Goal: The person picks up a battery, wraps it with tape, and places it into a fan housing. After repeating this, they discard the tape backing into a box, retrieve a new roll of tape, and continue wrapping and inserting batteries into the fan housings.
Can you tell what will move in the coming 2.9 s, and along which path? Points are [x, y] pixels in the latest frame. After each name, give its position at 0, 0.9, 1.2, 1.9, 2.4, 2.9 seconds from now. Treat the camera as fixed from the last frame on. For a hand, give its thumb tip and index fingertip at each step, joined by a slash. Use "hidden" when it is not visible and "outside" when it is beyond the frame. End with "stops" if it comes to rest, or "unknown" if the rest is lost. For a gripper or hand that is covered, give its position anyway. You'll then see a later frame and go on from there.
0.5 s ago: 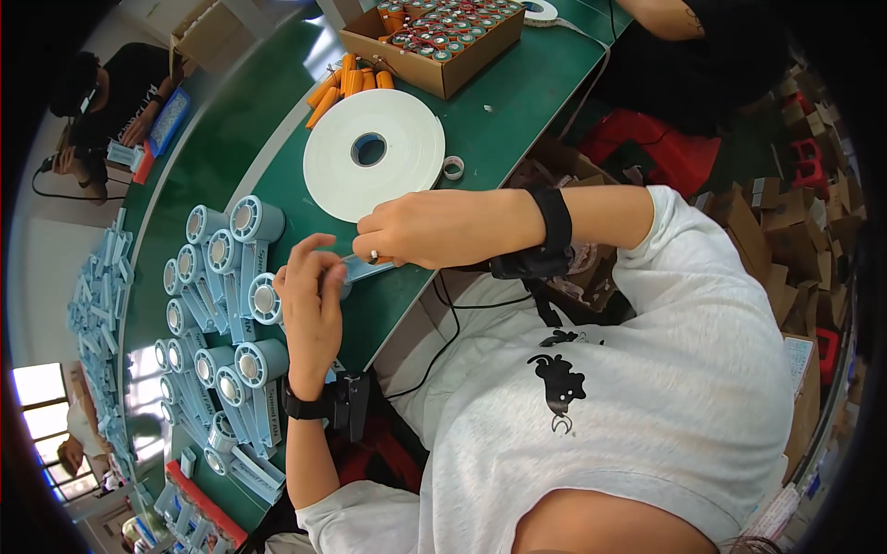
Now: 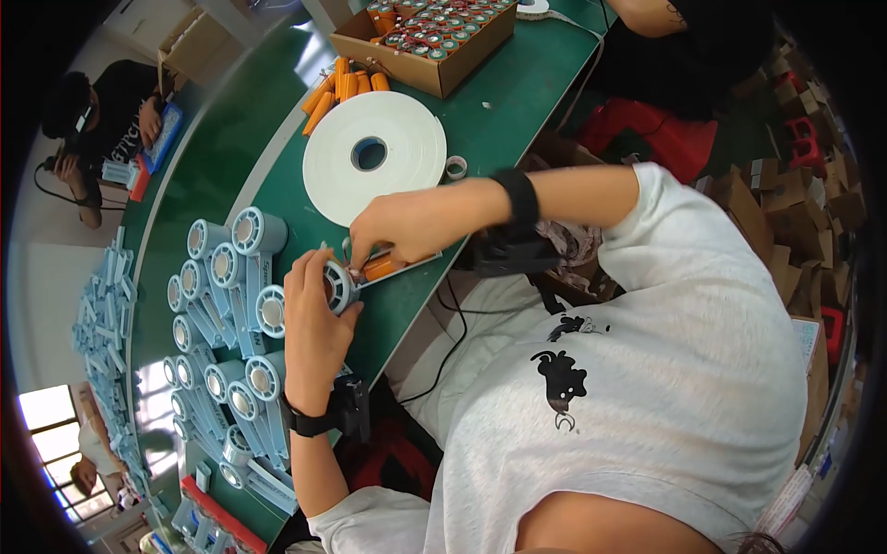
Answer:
large white tape roll: [373, 157] [327, 151] [175, 286] [209, 297] [171, 326] [286, 251]
light blue fan housing with battery: [360, 277] [290, 155] [263, 101] stops
orange battery with wire lead: [380, 84] [380, 84] [380, 84] [380, 84] [368, 88] [453, 150]
left hand: [348, 298]/[332, 254] [385, 260]/[326, 173] [286, 277]/[185, 291] [294, 293]/[205, 298] [255, 293]/[175, 306] [390, 267]/[288, 259]
right hand: [398, 275]/[377, 271] [387, 113]/[401, 99] [409, 278]/[413, 247] [296, 257]/[326, 263] [364, 104]/[396, 100] [416, 143]/[390, 144]

